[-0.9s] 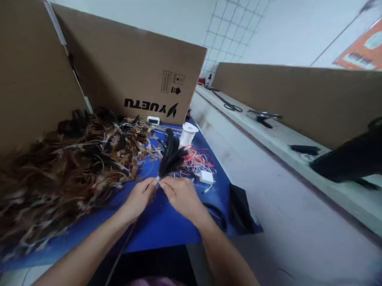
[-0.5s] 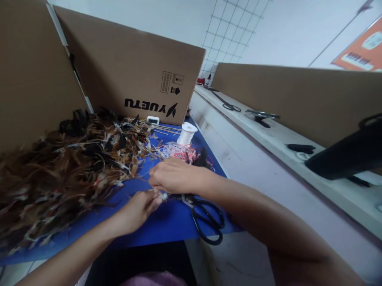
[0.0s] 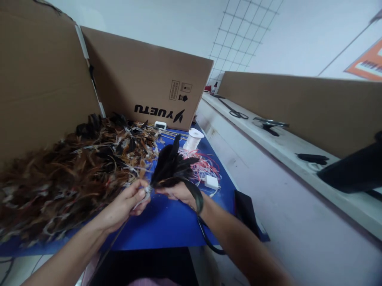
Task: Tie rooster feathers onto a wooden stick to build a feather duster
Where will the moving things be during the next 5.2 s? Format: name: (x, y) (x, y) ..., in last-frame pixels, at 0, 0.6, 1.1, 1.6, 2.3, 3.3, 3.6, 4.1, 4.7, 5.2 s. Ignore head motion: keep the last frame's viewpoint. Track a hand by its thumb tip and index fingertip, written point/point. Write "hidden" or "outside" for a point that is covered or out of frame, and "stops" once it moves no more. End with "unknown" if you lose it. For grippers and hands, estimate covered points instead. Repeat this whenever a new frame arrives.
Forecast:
wooden stick with black feathers: (147, 190) (159, 182) (164, 168) (165, 165) (167, 166) (165, 174) (165, 175) (162, 179) stops
short white plastic string: hidden (169, 195) (207, 197) (207, 199) stops
left hand: (147, 191)/(149, 191) (162, 182)/(161, 187) (168, 169)/(164, 174) (169, 166)/(167, 171) (171, 167)/(169, 173) (168, 174)/(162, 173) (164, 178)/(166, 173) (162, 181)/(162, 177) (160, 177)/(160, 179) (162, 174)/(159, 175)
right hand: (153, 188)/(157, 192) (171, 200)/(166, 204) (221, 204)/(216, 204) (171, 165)/(168, 165) (170, 167)/(169, 173) (167, 172)/(165, 174) (167, 172)/(166, 174) (163, 176)/(162, 177) stops

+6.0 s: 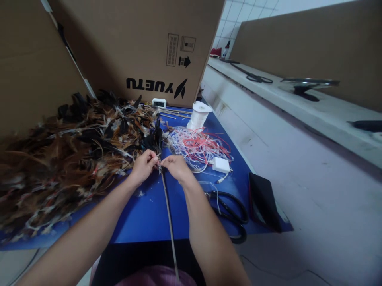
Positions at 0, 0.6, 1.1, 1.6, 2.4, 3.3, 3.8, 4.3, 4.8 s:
wooden stick with black feathers: (160, 166) (158, 166) (158, 166) (157, 163) (151, 158) (154, 158) stops
right hand: (162, 162)/(161, 165) (161, 166)/(160, 167) (162, 167)/(160, 168) (160, 166)/(159, 167) (156, 161)/(157, 162) (153, 160)/(158, 160) (153, 159)/(158, 156) (154, 159)/(154, 159) (157, 153)/(159, 155)

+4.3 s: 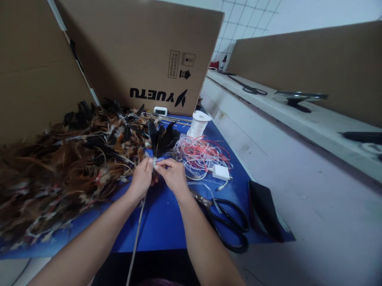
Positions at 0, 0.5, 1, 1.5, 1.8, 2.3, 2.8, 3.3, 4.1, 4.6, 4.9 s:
left hand: (157, 158)/(157, 167) (157, 158)/(156, 169) (155, 158)/(155, 167) (153, 159)/(152, 168) (153, 159)/(152, 167) (154, 159)/(154, 167) (157, 159)/(156, 169) (158, 160)/(158, 167) (157, 160)/(155, 161) (143, 153)/(153, 161) (157, 157)/(155, 163)
right hand: (156, 166)/(156, 166) (159, 160)/(161, 162) (159, 162)/(158, 166) (155, 168)/(152, 171) (153, 171)/(153, 174) (154, 169)/(152, 168) (162, 158)/(157, 158) (155, 162)/(159, 165) (156, 158)/(160, 164) (154, 160)/(159, 164) (155, 162)/(160, 164)

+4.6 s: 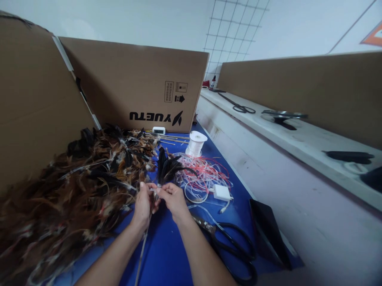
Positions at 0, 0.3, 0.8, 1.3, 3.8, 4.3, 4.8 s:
left hand: (146, 182)/(156, 188) (160, 185)/(157, 190) (162, 188)/(164, 190) (158, 186)/(157, 191) (158, 189)/(161, 188) unknown
right hand: (157, 188)/(162, 191) (157, 189)/(162, 191) (161, 189)/(160, 191) (164, 197)/(158, 191) (110, 193)/(111, 195) (113, 157)/(116, 155) (105, 152)/(106, 147)

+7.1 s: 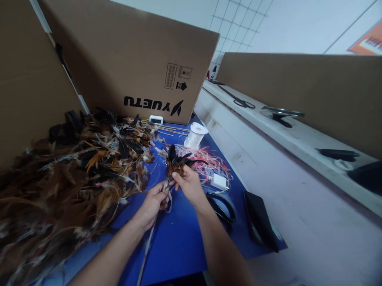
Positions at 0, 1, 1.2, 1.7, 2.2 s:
wooden stick with black feathers: (165, 186) (164, 185) (161, 183) (157, 181) (159, 185)
small dark brown feather bundle: (174, 169) (167, 170) (163, 168) (160, 166) hidden
left hand: (171, 192)/(174, 185) (166, 182)/(167, 191) (163, 179)/(164, 189) (160, 178)/(161, 186) (162, 181)/(162, 191)
right hand: (172, 172)/(174, 172) (175, 172)/(175, 166) (181, 168)/(180, 170) (168, 184)/(169, 177) (137, 161)/(132, 162)

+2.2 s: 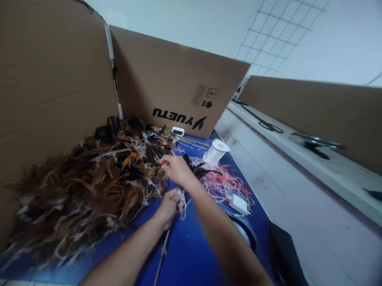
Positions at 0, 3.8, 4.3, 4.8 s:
left hand: (185, 189)/(182, 199) (188, 197)/(186, 200) unknown
right hand: (165, 166)/(160, 166) (136, 139)/(127, 137) (114, 152)/(106, 151) (131, 134)/(128, 132)

